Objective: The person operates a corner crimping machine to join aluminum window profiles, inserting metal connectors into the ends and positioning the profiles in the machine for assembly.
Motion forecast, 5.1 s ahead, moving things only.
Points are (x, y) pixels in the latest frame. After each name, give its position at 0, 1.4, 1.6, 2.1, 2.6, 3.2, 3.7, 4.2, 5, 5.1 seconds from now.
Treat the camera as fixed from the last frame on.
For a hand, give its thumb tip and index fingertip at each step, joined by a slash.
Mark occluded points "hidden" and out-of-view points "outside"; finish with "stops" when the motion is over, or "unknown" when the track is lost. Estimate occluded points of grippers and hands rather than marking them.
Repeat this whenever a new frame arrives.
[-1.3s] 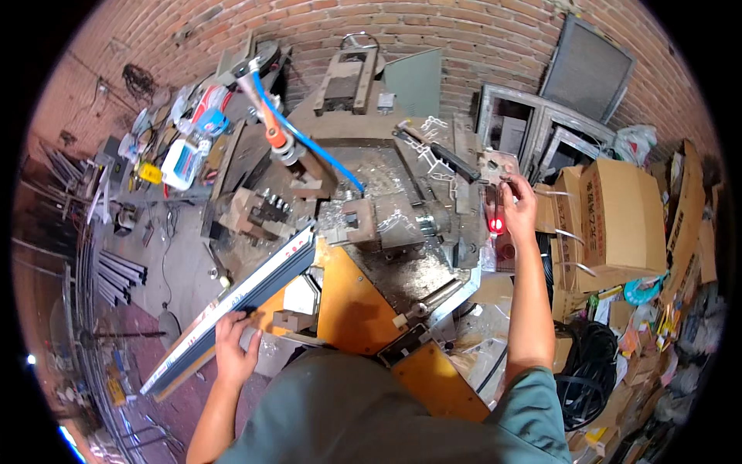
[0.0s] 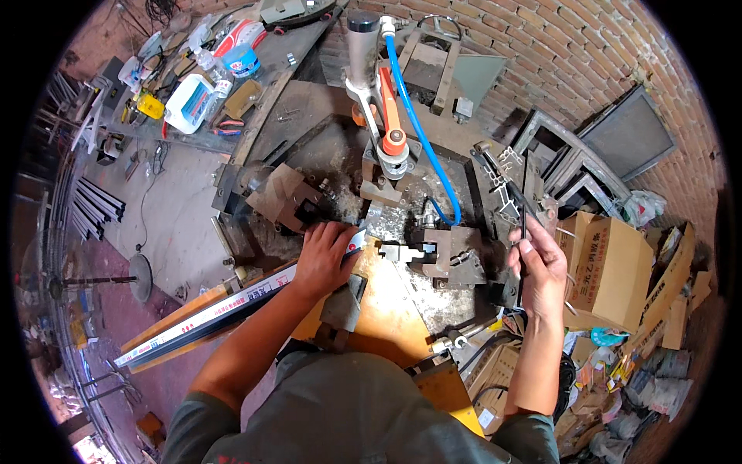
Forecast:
aluminum window profile with printed white film: (232, 309) (270, 274) (274, 272) (257, 281) (247, 289) (244, 301) (246, 297) (251, 289) stops
black L-shaped hex key: (523, 215) (382, 154) (382, 153) (376, 162) hidden hidden hidden hidden hidden hidden
left hand: (357, 255)/(356, 229) (362, 241)/(349, 238) (363, 240)/(351, 238) (362, 241)/(346, 237) (370, 236)/(354, 233) (385, 226)/(368, 229) (386, 225)/(369, 228) (380, 228)/(365, 231) (373, 238)/(358, 236) (375, 240)/(360, 239)
right hand: (523, 241)/(522, 215) (383, 152)/(377, 156) (384, 151)/(378, 157) (377, 156)/(375, 161) (419, 158)/(430, 180) (448, 167)/(450, 167) (443, 172)/(452, 170) (434, 164)/(428, 165) (423, 144)/(410, 128) (425, 133)/(413, 117)

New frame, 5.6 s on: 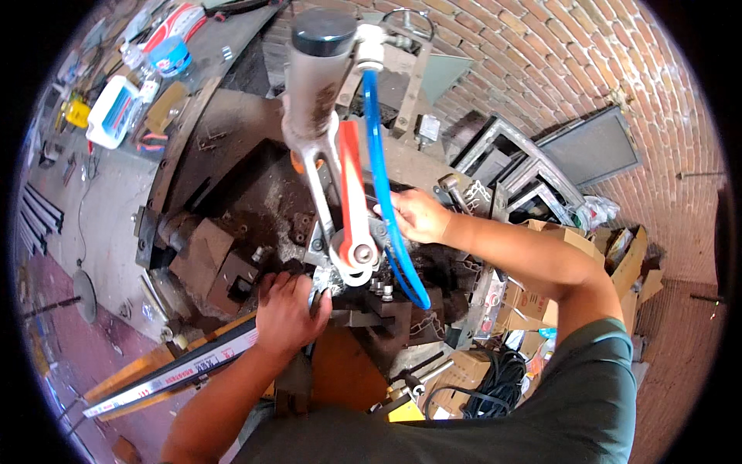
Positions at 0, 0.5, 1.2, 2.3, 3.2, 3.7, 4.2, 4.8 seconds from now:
aluminum window profile with printed white film: (197, 365) (193, 367) (189, 381) (215, 361) (205, 363) (208, 361) (204, 364) (188, 372)
left hand: (324, 294)/(307, 293) (325, 294)/(306, 294) (319, 288)/(302, 289) (353, 285)/(335, 282) (350, 282)/(334, 280) (346, 285)/(327, 280) (338, 288)/(321, 287) (327, 291)/(309, 293)
right hand: (378, 212)/(388, 211) (373, 214)/(383, 217) (369, 194)/(378, 208) (446, 210)/(449, 209) (454, 204)/(455, 197) (442, 200)/(442, 194) (432, 215)/(432, 212) (382, 202)/(383, 209)

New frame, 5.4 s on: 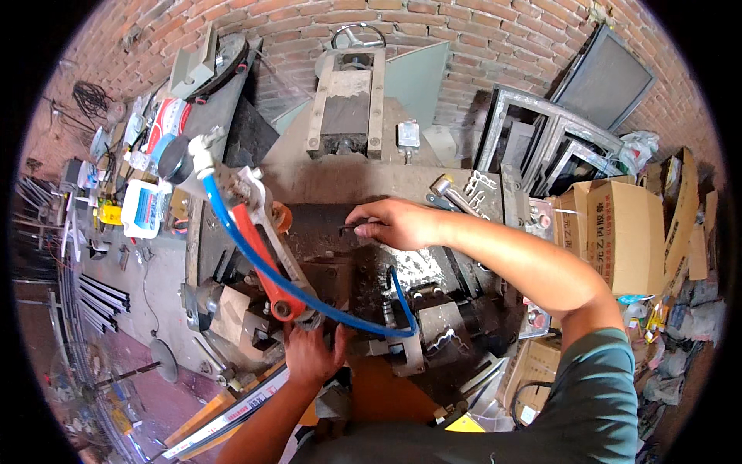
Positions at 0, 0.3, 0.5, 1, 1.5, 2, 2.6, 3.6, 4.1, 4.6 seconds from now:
black L-shaped hex key: (362, 223) (352, 225) (344, 227) (331, 237) (327, 248) (363, 229) hidden hidden hidden (343, 219)
left hand: (339, 327)/(327, 322) (338, 333)/(322, 331) (338, 329)/(324, 332) (338, 329)/(323, 341) (338, 330)/(322, 334) (343, 325)/(328, 325) (351, 328)/(335, 330) (346, 326)/(328, 328) (342, 322)/(325, 320) (337, 326)/(321, 325)
right hand: (358, 234)/(349, 225) (344, 234)/(339, 230) (340, 236)/(332, 233) (333, 239)/(326, 237) (329, 244)/(332, 246) (377, 239)/(393, 235) (376, 239)/(394, 235) (367, 234)/(383, 229) (355, 235)/(365, 227) (339, 225)/(339, 223)

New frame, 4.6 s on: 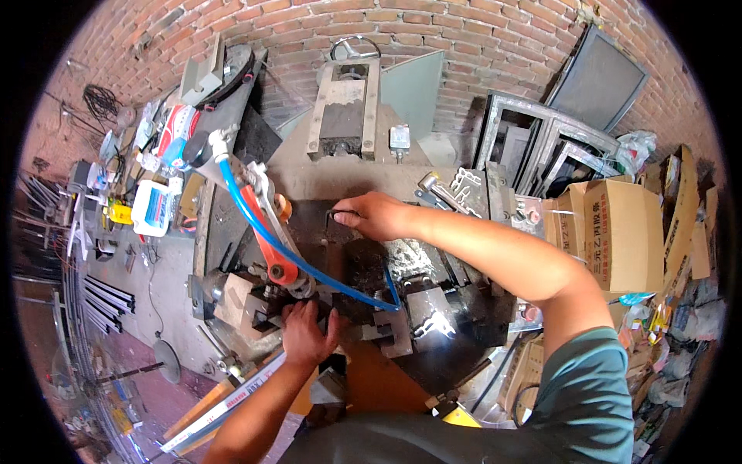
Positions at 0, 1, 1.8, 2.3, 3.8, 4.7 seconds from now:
aluminum window profile with printed white film: (238, 399) (244, 384) (248, 381) stops
black L-shaped hex key: (341, 212) (367, 220) (361, 219) (363, 218) (377, 220) (398, 215)
right hand: (337, 217)/(338, 216) (336, 228)/(341, 233) (325, 230)/(331, 234) (334, 229)/(334, 239) (328, 228)/(333, 228) (323, 229)/(330, 228)

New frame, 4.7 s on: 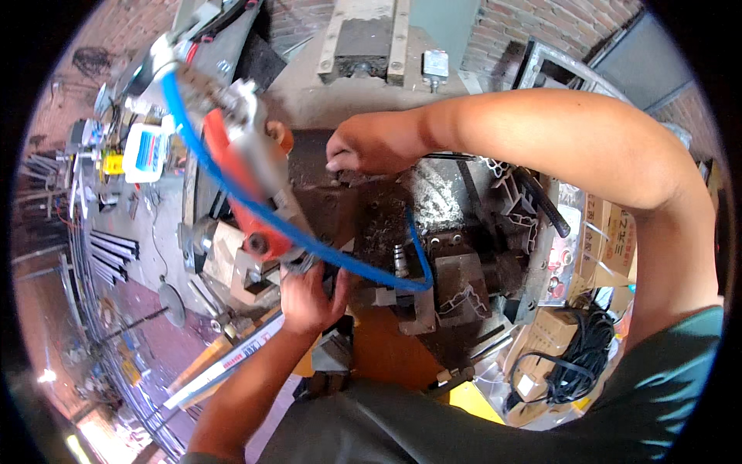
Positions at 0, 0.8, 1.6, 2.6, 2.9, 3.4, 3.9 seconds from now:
left hand: (343, 272)/(328, 273) (350, 263)/(329, 264) (351, 265)/(335, 266) (353, 264)/(335, 266) (353, 262)/(336, 264) (360, 261)/(339, 260) (353, 258)/(337, 258)
right hand: (331, 170)/(339, 168) (349, 148)/(343, 151) (359, 144)/(354, 146) (368, 133)/(371, 141) (361, 145)/(385, 150) (422, 142)/(456, 148) (413, 144)/(452, 154)

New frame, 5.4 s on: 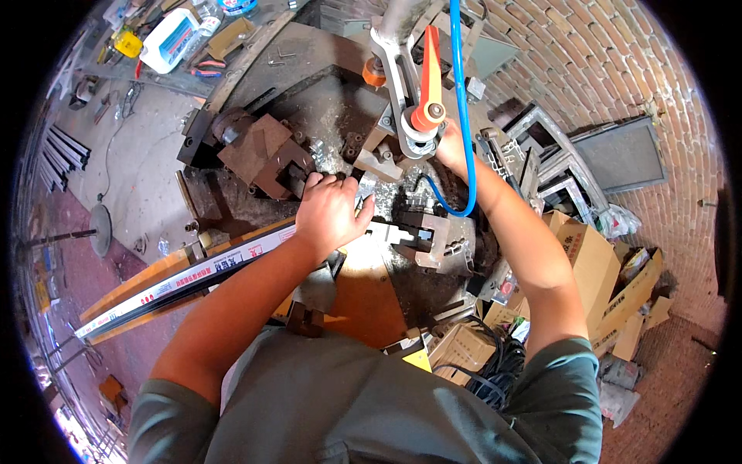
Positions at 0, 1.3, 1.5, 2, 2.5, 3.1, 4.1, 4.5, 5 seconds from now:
aluminum window profile with printed white film: (206, 273) (250, 268) (226, 269) (197, 283) (192, 278) (198, 280) (191, 296) (192, 289) (221, 286)
black L-shaped hex key: hidden hidden hidden hidden hidden (432, 367) (377, 361) (357, 346) (342, 337)
left hand: (369, 199)/(349, 198) (388, 203)/(372, 195) (375, 199)/(356, 195) (335, 221)/(330, 198) (248, 260)/(230, 239) (249, 270)/(231, 257) (250, 288)/(239, 264) (233, 292)/(227, 262) (241, 292)/(242, 268)
right hand: (422, 131)/(417, 126) (500, 144)/(496, 137) (459, 138)/(453, 133) (486, 90)/(492, 116) (505, 283)/(485, 274) (426, 384)/(417, 370) (367, 369)/(368, 367) (351, 362)/(344, 356) (340, 355)/(340, 350)

